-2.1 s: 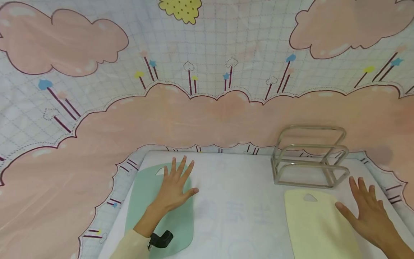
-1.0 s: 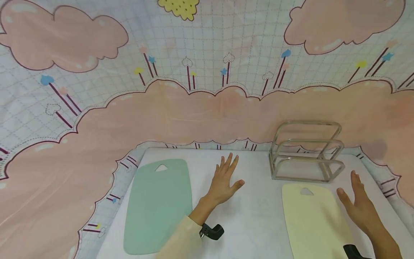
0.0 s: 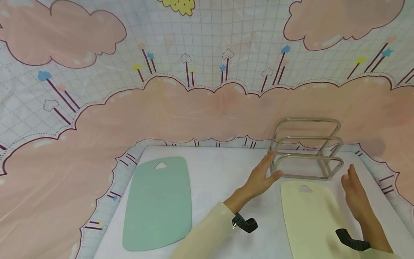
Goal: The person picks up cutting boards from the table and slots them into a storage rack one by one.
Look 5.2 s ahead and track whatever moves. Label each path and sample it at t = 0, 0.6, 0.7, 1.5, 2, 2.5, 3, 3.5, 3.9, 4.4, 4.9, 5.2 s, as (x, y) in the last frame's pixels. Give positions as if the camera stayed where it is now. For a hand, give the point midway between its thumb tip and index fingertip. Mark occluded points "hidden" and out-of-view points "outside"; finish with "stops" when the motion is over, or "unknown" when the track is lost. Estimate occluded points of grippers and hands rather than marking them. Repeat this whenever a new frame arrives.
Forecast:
metal wire rack: (305, 149) (305, 148) (305, 148) (302, 149) (297, 149) (292, 149) (285, 149) (281, 150) (277, 149) (272, 149) (266, 150) (262, 150)
left hand: (273, 160) (279, 157) (279, 156) (277, 162) (273, 164) (269, 164) (262, 165) (258, 167) (255, 167) (249, 167) (242, 168) (237, 168)
right hand: (343, 171) (338, 165) (340, 165) (331, 165) (327, 165) (323, 164) (315, 163) (311, 165) (309, 164) (302, 164) (296, 165) (291, 165)

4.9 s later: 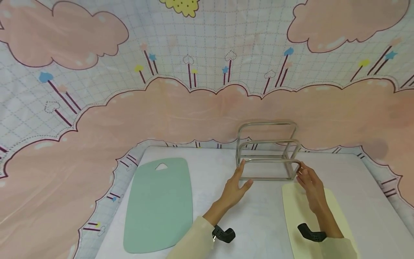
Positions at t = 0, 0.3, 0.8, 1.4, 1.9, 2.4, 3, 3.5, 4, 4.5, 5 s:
metal wire rack: (268, 151) (264, 152) (257, 151) (247, 151) (243, 151) (239, 151) (238, 150) (238, 149) (237, 151) (236, 154) (235, 156)
left hand: (244, 169) (239, 169) (231, 169) (222, 168) (216, 168) (212, 166) (210, 163) (209, 162) (208, 164) (207, 167) (206, 170)
right hand: (298, 167) (292, 167) (284, 168) (274, 167) (267, 168) (261, 169) (259, 168) (259, 168) (259, 170) (258, 173) (258, 176)

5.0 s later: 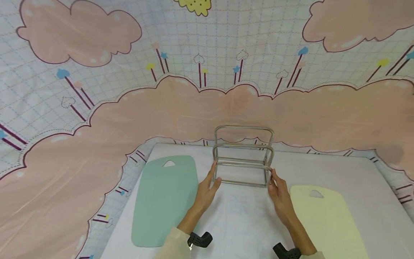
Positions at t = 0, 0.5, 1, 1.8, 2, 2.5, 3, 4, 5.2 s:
metal wire rack: (243, 156) (243, 158) (242, 161) (240, 167) stops
left hand: (214, 169) (213, 172) (212, 177) (210, 184) (207, 183) (172, 184) (138, 191) (134, 190) (126, 185)
right hand: (266, 176) (266, 179) (266, 183) (264, 192) (263, 193) (224, 202) (194, 202) (191, 194) (197, 185)

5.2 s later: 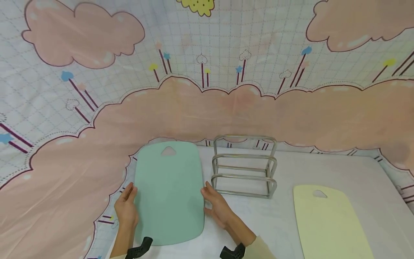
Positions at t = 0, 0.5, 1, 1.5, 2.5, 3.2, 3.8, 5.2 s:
mint green cutting board: (169, 193) (168, 188) (168, 184) (166, 178) (160, 173) (158, 171) (156, 161) (193, 141)
left hand: (129, 185) (127, 181) (129, 176) (129, 176) (124, 177) (122, 179) (119, 169) (157, 149)
right hand: (200, 185) (200, 181) (199, 179) (198, 174) (198, 169) (194, 164) (194, 155) (229, 138)

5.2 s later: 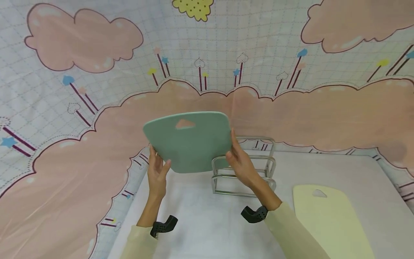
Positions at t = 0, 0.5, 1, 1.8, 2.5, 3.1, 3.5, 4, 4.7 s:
mint green cutting board: (191, 142) (202, 140) (213, 139) (230, 140) (240, 142) (246, 143) (247, 142) (247, 140) (247, 138)
left hand: (156, 151) (168, 149) (178, 148) (192, 146) (201, 146) (207, 144) (209, 142) (208, 138) (209, 137)
right hand: (226, 139) (239, 139) (250, 139) (267, 140) (277, 141) unknown

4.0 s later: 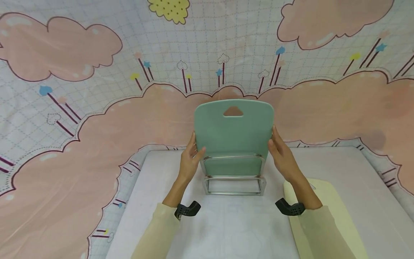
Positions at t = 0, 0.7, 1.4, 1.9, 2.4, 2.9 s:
left hand: (195, 139) (197, 138) (201, 150) (237, 170) (269, 189) (282, 199)
right hand: (267, 133) (265, 134) (292, 158) (315, 182) (336, 206) (353, 214)

